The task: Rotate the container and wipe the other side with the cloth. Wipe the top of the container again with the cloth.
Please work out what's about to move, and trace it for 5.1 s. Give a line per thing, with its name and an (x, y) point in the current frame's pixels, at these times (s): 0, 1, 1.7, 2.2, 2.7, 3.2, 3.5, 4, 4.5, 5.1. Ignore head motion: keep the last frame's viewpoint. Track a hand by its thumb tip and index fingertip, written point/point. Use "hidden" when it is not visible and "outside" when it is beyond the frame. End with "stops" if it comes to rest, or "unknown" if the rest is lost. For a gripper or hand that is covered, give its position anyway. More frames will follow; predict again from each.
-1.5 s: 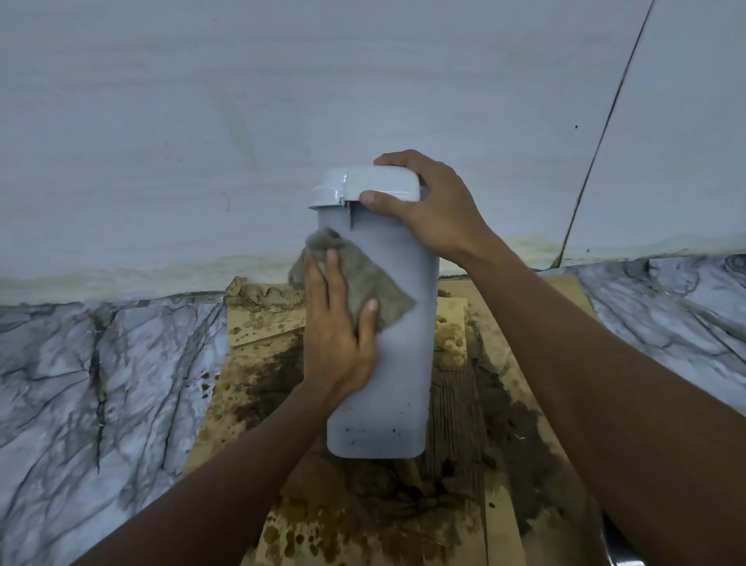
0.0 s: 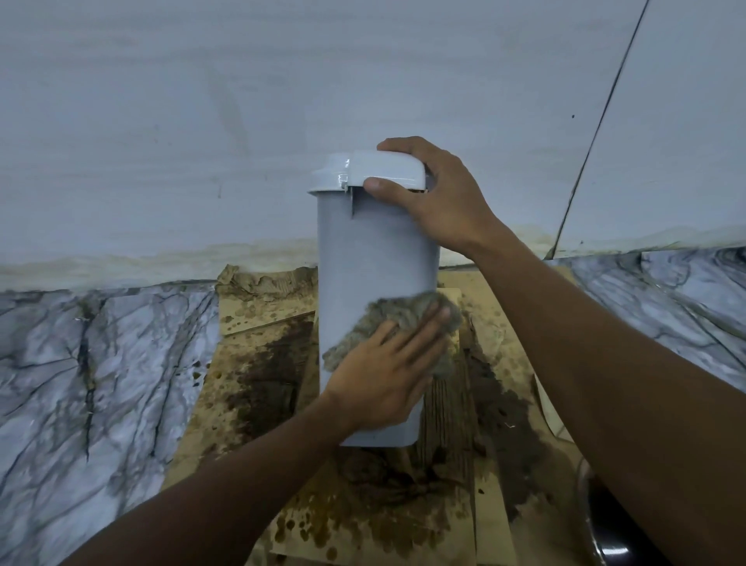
grey plastic bin with white lid: (375, 294) (378, 291) (375, 294) (383, 294) (382, 298) (381, 310) (374, 338) (371, 392) (382, 385) (378, 367)
grey-green cloth: (394, 331) (381, 331) (353, 307) (369, 370) (373, 284) (338, 261) (326, 213) (358, 283) (364, 300) (361, 222)
left hand: (431, 374)/(441, 325) (400, 365)/(407, 311) (369, 334)/(356, 280) (381, 404)/(391, 352) (400, 314)/(390, 259) (324, 237)/(315, 221) (312, 162)/(333, 171) (372, 280)/(364, 255) (384, 309)/(363, 260) (381, 218)/(360, 211)
right hand: (368, 177)/(379, 147) (377, 173)/(389, 147) (374, 174)/(386, 149) (384, 175)/(395, 149) (385, 181)/(396, 155) (377, 193)/(388, 160) (376, 244)/(385, 189) (380, 454)/(366, 321) (417, 305)/(415, 278) (399, 295)/(392, 255)

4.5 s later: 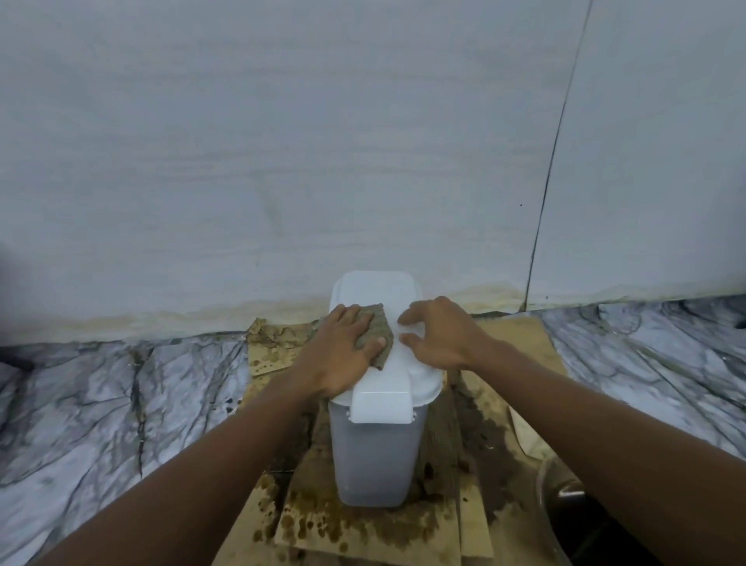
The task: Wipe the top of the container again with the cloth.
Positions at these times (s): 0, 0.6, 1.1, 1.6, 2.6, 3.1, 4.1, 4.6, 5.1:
grey plastic bin with white lid: (380, 386) (379, 382) (385, 386) (385, 378) (356, 373) (364, 372) (382, 388) (411, 373) (389, 363)
grey-green cloth: (368, 333) (366, 284) (369, 360) (369, 369) (309, 372) (319, 355) (295, 370) (368, 317) (320, 309)
left hand: (381, 336)/(368, 308) (379, 282)/(366, 276) (389, 361)/(380, 323) (422, 397)/(390, 342) (337, 391)/(330, 341) (367, 366)/(349, 324) (319, 389)/(312, 341) (391, 328)/(380, 297) (326, 320)/(327, 293)
right hand: (400, 334)/(400, 318) (390, 329)/(386, 305) (409, 324)/(399, 315) (391, 313)/(378, 299) (351, 342)/(359, 307) (369, 332)/(375, 303) (388, 327)/(410, 294) (447, 308)/(465, 293) (394, 304)/(424, 284)

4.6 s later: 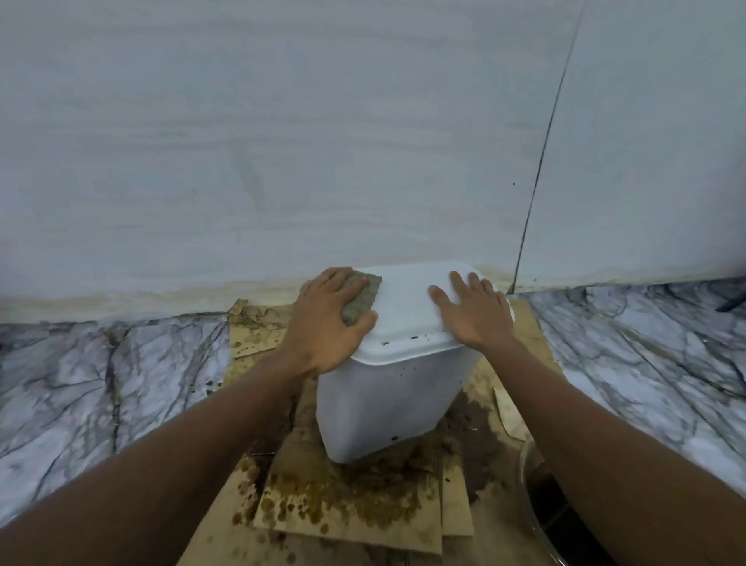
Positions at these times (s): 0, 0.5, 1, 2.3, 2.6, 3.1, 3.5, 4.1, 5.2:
grey plastic bin with white lid: (395, 356) (372, 345) (371, 350) (377, 348) (380, 348) stops
grey-green cloth: (350, 296) (299, 288) (309, 282) (362, 305) (327, 305) (346, 308) (331, 316) (360, 316) (382, 312)
left hand: (373, 309)/(363, 276) (306, 299)/(308, 272) (311, 293)/(319, 268) (397, 314)/(403, 284) (341, 314)/(348, 282) (380, 310)/(375, 281) (362, 317)/(344, 294) (380, 317)/(379, 291) (419, 316)/(419, 280)
right hand: (434, 288)/(453, 273) (378, 283)/(411, 263) (382, 298)/(423, 278) (425, 343)/(424, 279) (424, 342)/(423, 279) (424, 340)/(423, 279) (424, 345)/(424, 280) (425, 342)/(427, 277) (430, 343)/(433, 277)

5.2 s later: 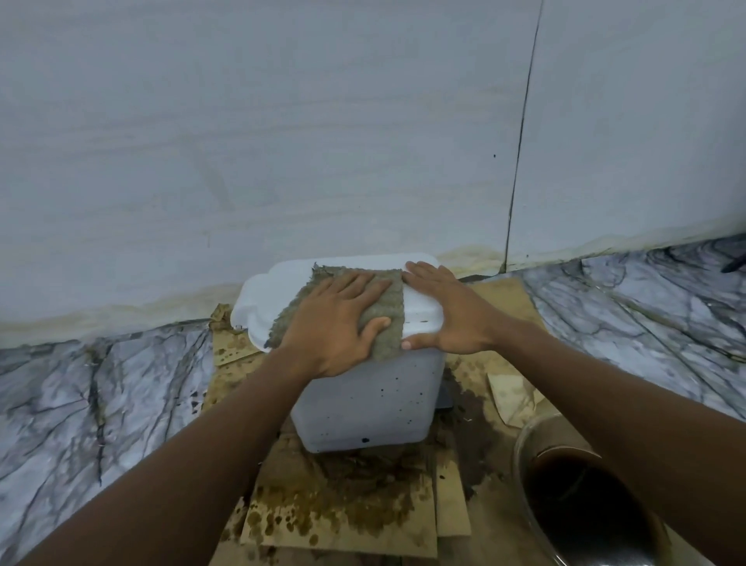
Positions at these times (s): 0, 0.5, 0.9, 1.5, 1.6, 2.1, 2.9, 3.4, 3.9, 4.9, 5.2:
grey-green cloth: (345, 312) (372, 307) (334, 310) (351, 308) (367, 307) (386, 307) (365, 308) (396, 303) (351, 311) (322, 311) (384, 305)
left hand: (385, 313)/(385, 272) (423, 311)/(414, 272) (376, 315)/(366, 276) (392, 313)/(381, 280) (418, 309)/(396, 278) (443, 308)/(411, 279) (422, 311)/(398, 272) (454, 303)/(423, 267) (400, 315)/(380, 274) (362, 316)/(346, 275) (432, 306)/(413, 268)
right hand: (400, 341)/(402, 268) (432, 342)/(428, 271) (429, 340)/(425, 272) (428, 339)/(424, 271) (427, 338)/(426, 272) (430, 337)/(429, 270) (439, 342)/(426, 272) (452, 331)/(432, 274) (441, 340)/(425, 276) stops

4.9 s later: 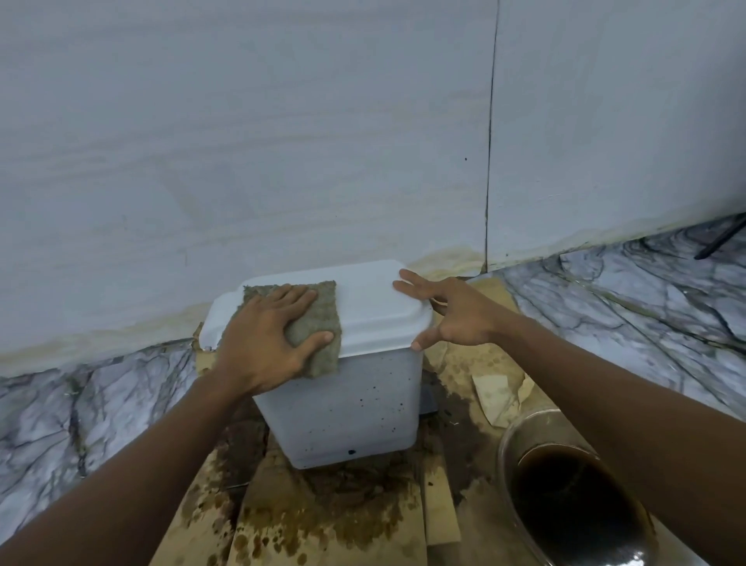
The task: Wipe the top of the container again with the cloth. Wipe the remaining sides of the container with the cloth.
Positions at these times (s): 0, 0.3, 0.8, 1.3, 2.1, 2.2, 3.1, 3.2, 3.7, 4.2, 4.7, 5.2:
grey plastic bin with white lid: (330, 359) (335, 359) (319, 363) (320, 361) (319, 359) (320, 360) (321, 363) (321, 364) (323, 346) (329, 332) stops
grey-green cloth: (291, 327) (355, 316) (267, 330) (280, 322) (264, 326) (269, 324) (259, 331) (234, 334) (263, 304) (279, 307) (357, 316) (311, 316)
left hand: (331, 330)/(315, 288) (401, 315)/(383, 278) (299, 329)/(296, 288) (315, 322)/(313, 282) (298, 324)/(295, 284) (304, 325)/(299, 283) (277, 336)/(284, 295) (248, 341)/(258, 298) (291, 297)/(281, 274) (310, 315)/(291, 281) (392, 325)/(385, 288) (350, 314)/(324, 281)
right hand: (412, 349)/(395, 282) (412, 344)/(394, 282) (361, 348)/(359, 276) (359, 344)/(361, 280) (361, 341)/(352, 281) (361, 342)/(353, 282) (362, 347)/(352, 286) (361, 346)/(351, 286) (356, 309)/(350, 260) (354, 266)/(347, 238) stops

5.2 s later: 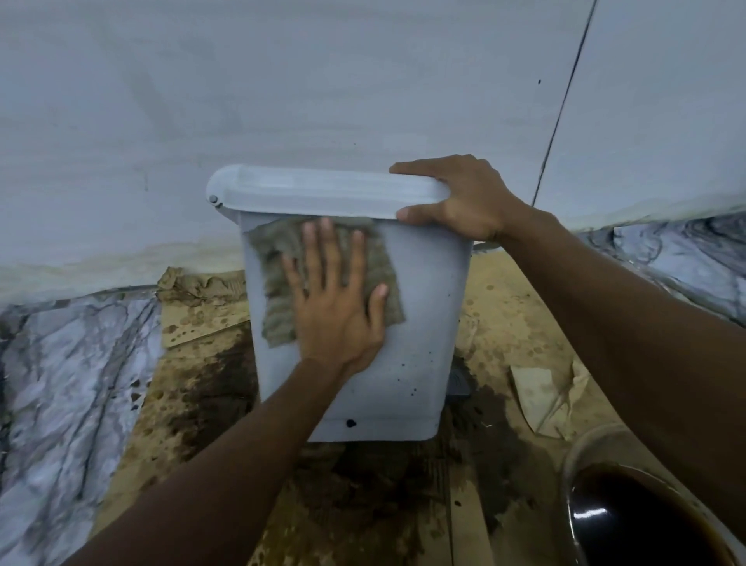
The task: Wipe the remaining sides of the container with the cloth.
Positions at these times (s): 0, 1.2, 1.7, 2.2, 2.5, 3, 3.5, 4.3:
grey-green cloth: (323, 278) (351, 381) (401, 396) (372, 339) (366, 405) (307, 382) (322, 364) (298, 349)
left hand: (380, 280)/(347, 228) (375, 409)/(398, 368) (424, 431)/(457, 394) (408, 363)/(420, 317) (370, 442)/(413, 410) (323, 347)/(276, 351) (360, 346)/(315, 320) (347, 341)/(300, 307)

